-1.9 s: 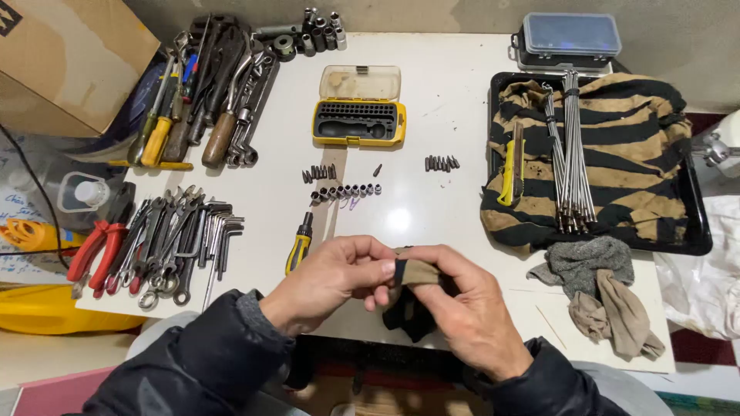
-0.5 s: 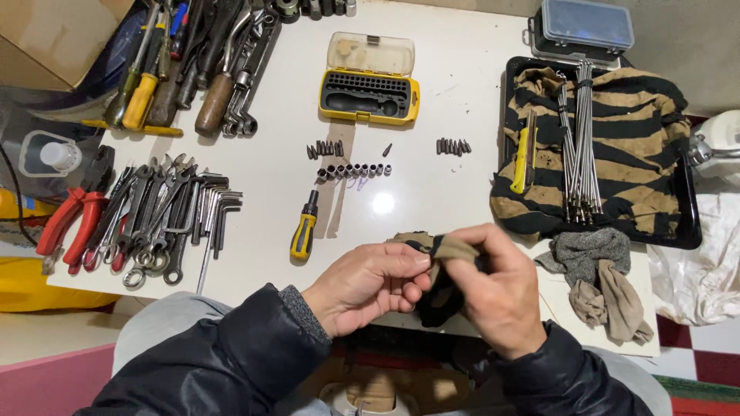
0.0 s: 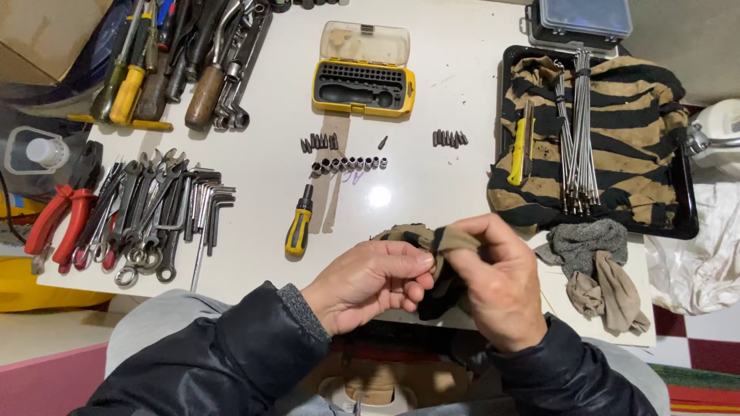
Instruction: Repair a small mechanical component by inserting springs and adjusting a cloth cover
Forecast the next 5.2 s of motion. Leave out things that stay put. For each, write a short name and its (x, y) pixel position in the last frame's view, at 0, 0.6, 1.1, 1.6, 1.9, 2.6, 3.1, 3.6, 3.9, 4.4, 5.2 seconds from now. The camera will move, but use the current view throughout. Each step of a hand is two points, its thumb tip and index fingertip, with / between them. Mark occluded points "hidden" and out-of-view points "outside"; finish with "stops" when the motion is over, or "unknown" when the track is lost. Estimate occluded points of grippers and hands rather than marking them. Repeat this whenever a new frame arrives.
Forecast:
left hand: (433, 261)/(428, 271) (428, 253)/(433, 261) (430, 257)/(434, 252) (429, 260)/(435, 252) (423, 252)/(433, 243) (428, 252)/(440, 248) stops
right hand: (452, 249)/(447, 241) (455, 262)/(447, 241) (460, 244)/(460, 233) (459, 247)/(454, 236) (443, 260)/(437, 247) (454, 253)/(447, 236) (461, 246)/(456, 232) (466, 240)/(467, 223) (457, 250)/(453, 232) (452, 258)/(446, 239) (441, 251)/(436, 243)

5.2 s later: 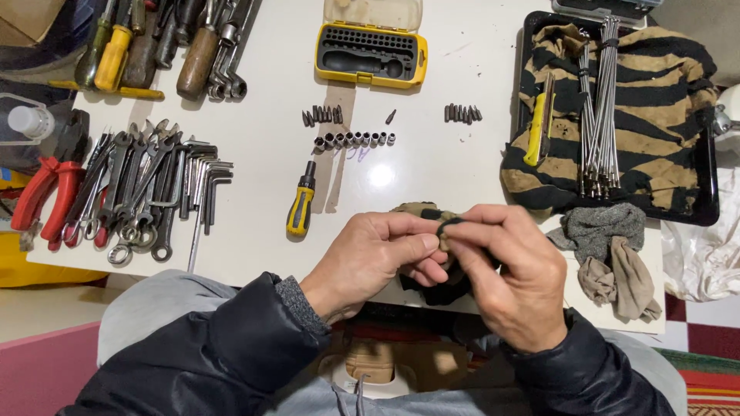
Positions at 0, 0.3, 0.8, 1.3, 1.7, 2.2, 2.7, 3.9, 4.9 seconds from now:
right hand: (454, 237)/(449, 229) (462, 238)/(456, 229) (454, 239)/(446, 230) (451, 239)/(445, 233) (460, 228)/(453, 224) (473, 222)/(471, 212) (469, 221)/(466, 214) (461, 230)/(454, 226) (463, 231)/(448, 228)

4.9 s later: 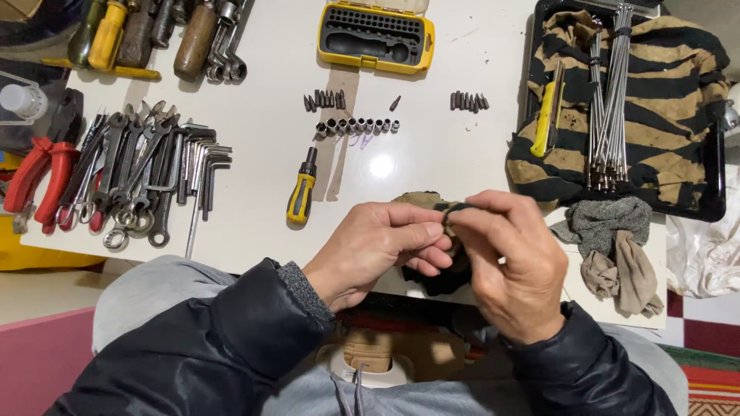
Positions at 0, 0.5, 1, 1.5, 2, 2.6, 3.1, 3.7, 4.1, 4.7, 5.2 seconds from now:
tan and black striped rag: (451, 245) (451, 244) (453, 249) (458, 243) (454, 242) (450, 252) (443, 236) (444, 252) (437, 254) (451, 249) (451, 249)
left hand: (441, 230)/(448, 226) (442, 230)/(452, 224) (439, 229)/(452, 225) (441, 226)/(453, 221) (441, 228)/(452, 223) (438, 232)/(449, 224) (443, 236)/(439, 259) (442, 233)/(433, 254) (437, 222)/(429, 243) (438, 224)/(439, 241) (445, 227)/(444, 244)
right hand: (469, 221)/(454, 218) (464, 225)/(455, 219) (460, 225)/(450, 221) (476, 215)/(471, 210) (471, 221)/(466, 206) (462, 231)/(459, 219) (463, 252)/(455, 245) (460, 243)/(460, 228) (450, 240)/(441, 225) (473, 219)/(468, 208) (468, 227)/(469, 210)

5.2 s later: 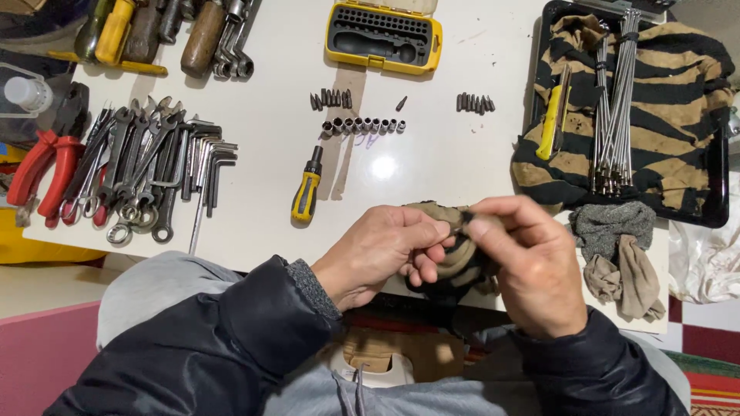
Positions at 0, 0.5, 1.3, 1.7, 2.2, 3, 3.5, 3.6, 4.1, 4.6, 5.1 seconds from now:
left hand: (450, 227)/(449, 244) (451, 228)/(449, 246) (453, 221)/(449, 250) (450, 226)/(451, 247) (448, 228)/(445, 247) (438, 231)/(433, 254) (443, 235)/(436, 251) (442, 224)/(440, 238) (446, 226)/(444, 249) stops
right hand: (472, 228)/(474, 210) (469, 231)/(469, 212) (467, 236)/(463, 221) (482, 225)/(484, 206) (504, 214)/(508, 192) (459, 248)/(455, 234) (471, 236)/(472, 215) (475, 229)/(477, 207) (469, 232)/(466, 217) (478, 229)/(479, 210) (468, 234)/(465, 222)

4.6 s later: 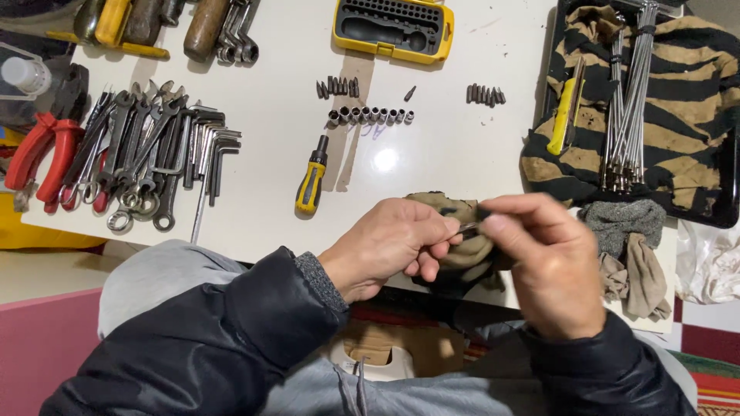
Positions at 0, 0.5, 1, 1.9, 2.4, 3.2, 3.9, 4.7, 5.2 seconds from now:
small metal screwdriver bit: (466, 229) hidden hidden hidden (454, 209) (452, 207) hidden hidden hidden
left hand: (457, 221)/(455, 245) (461, 226)/(451, 244) (453, 231)/(448, 251) (453, 222)/(444, 244) (447, 201)/(452, 203) (446, 210)/(468, 200) (450, 217)/(467, 212) (453, 218)/(470, 213) (449, 223)/(466, 212)
right hand: (487, 225)/(488, 205) (476, 229)/(473, 217) (473, 236)/(467, 222) (471, 233)/(466, 222) (486, 222)/(491, 209) (491, 218)/(492, 200) (466, 222)/(463, 216) (480, 225)/(476, 214) (465, 224)/(462, 221)

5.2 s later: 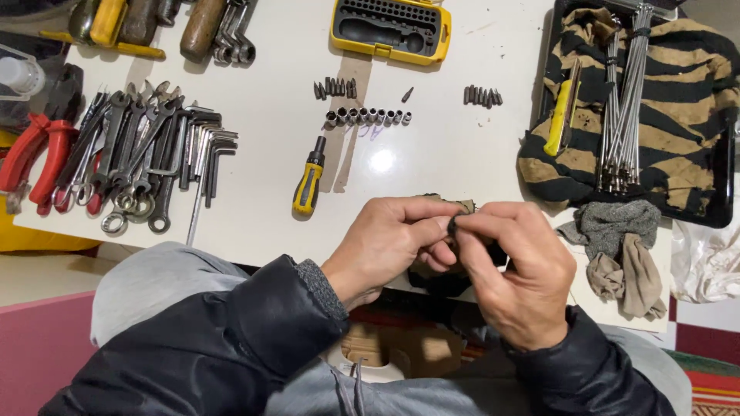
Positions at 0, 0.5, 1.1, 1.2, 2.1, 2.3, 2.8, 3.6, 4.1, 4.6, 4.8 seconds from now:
tan and black striped rag: (453, 254) (453, 255) (461, 252) (467, 249) (454, 256) (455, 257) (462, 249) (460, 249) (465, 248) (456, 245) (471, 240)
left hand: (447, 224)/(465, 212) (451, 224)/(464, 214) (449, 220)/(464, 213) (452, 223)/(465, 215) (448, 216)/(463, 210) (452, 220)/(466, 213) (456, 232)/(466, 222) (459, 232)/(473, 228) (460, 235)/(471, 221) (453, 222)/(465, 219) (454, 226)/(462, 214)
right hand: (464, 225)/(461, 222) (471, 219)/(463, 216) (485, 208)/(479, 207) (495, 207)/(494, 204) (466, 227)/(460, 222) (476, 218)/(469, 211) (486, 210)/(482, 209) (476, 217)/(469, 214) (486, 209)/(483, 200) (462, 230)/(458, 210) (492, 215)/(505, 183)

